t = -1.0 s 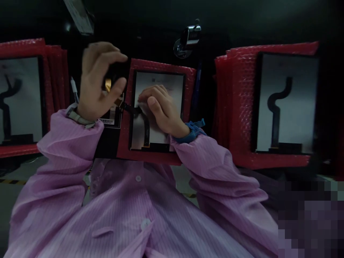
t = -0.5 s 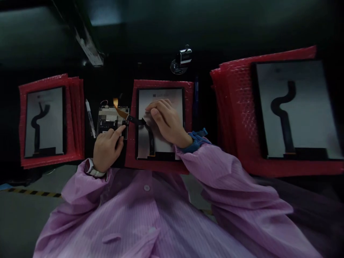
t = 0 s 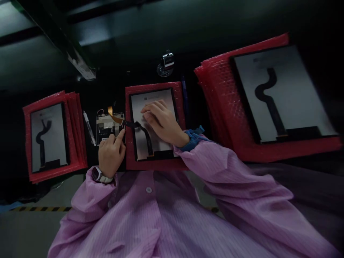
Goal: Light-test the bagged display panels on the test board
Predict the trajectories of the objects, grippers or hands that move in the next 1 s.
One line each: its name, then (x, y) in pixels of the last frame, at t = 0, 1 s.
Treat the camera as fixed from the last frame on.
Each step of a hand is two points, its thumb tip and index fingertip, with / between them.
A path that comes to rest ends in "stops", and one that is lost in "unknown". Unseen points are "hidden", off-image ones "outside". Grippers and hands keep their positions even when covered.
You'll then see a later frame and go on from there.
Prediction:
left hand: (120, 141)/(124, 130) (137, 152)/(136, 143)

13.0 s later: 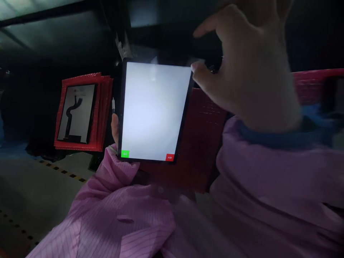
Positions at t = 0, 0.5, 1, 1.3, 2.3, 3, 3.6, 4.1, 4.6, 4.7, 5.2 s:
display panel with black ribbon cable: hidden hidden hidden (148, 111) (146, 113) (184, 135) (187, 136) (191, 136) (214, 127) (207, 127) (180, 126)
right hand: (190, 67)/(190, 42) (141, 113)/(137, 106) (169, 100)/(175, 17) (156, 111)/(160, 29) (166, 87)/(167, 39) (196, 63)/(190, 57) (204, 61)/(198, 57) (210, 59)/(206, 52) (268, 64)/(271, 41) unknown

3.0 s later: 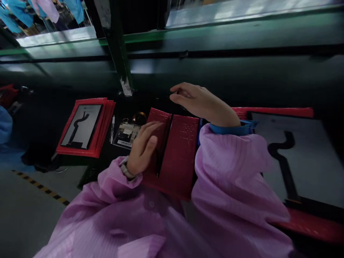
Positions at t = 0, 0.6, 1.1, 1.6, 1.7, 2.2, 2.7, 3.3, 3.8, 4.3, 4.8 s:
display panel with black ribbon cable: (166, 143) (168, 144) (171, 144) (190, 142) (185, 141) (166, 141) (166, 141) (166, 141) (166, 141) (166, 141) (169, 137)
red bubble bag: (169, 153) (169, 153) (169, 153) (169, 153) (169, 153) (169, 153) (169, 153) (169, 153) (169, 153) (169, 153) (169, 140)
left hand: (153, 135)/(162, 126) (134, 146)/(137, 138) (132, 146)/(137, 138) (141, 156)/(148, 146) (140, 154)/(148, 142) (141, 155)/(148, 142) (136, 138)/(142, 136) (141, 131)/(141, 135) (142, 132)/(141, 135) (132, 116)/(130, 107) (160, 167)/(165, 146)
right hand: (169, 97)/(168, 94) (173, 96)/(172, 94) (177, 96)/(176, 92) (212, 102)/(212, 90) unknown

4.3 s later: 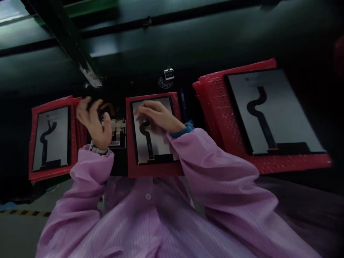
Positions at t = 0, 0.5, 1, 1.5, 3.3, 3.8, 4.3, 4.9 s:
display panel with black ribbon cable: (154, 130) (155, 126) (159, 126) (118, 128) (52, 136) stops
red bubble bag: (154, 134) (153, 130) (155, 129) (117, 130) (53, 139) stops
display panel with black ribbon cable: (271, 113) (271, 113) (271, 113) (271, 113) (268, 100) (281, 104) (171, 117) (165, 122)
red bubble bag: (266, 117) (266, 117) (266, 117) (266, 117) (256, 105) (259, 108) (160, 121) (160, 125)
left hand: (109, 115)/(103, 105) (156, 159)/(155, 137) (140, 144)/(109, 123) (95, 142)/(92, 138) (228, 90)/(212, 98) (268, 110)/(245, 107) (146, 142)/(141, 131) (139, 134)/(142, 124)
right hand: (139, 108)/(139, 115) (147, 91)/(150, 85) (172, 79)/(167, 82) (159, 87)/(152, 87) unknown

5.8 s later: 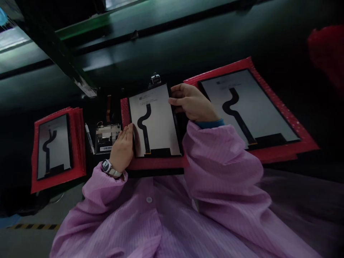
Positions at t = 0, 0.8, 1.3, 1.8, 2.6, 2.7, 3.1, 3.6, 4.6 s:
display panel with black ribbon cable: (154, 123) (148, 126) (144, 126) stops
orange test flex cable: (109, 109) (109, 109) (98, 99) (119, 110) (127, 122) (127, 122) stops
left hand: (126, 142)/(133, 125) (111, 112)/(106, 108) (104, 102)/(109, 108) (116, 110)/(120, 117) (126, 121)/(128, 126) (127, 122)/(129, 127) (127, 123)/(128, 128) (128, 123)/(128, 128) (130, 123)/(129, 129)
right hand: (167, 100)/(168, 93) (145, 111)/(145, 103) (137, 135)/(131, 115) (139, 109)/(128, 117) (132, 123)/(135, 128) stops

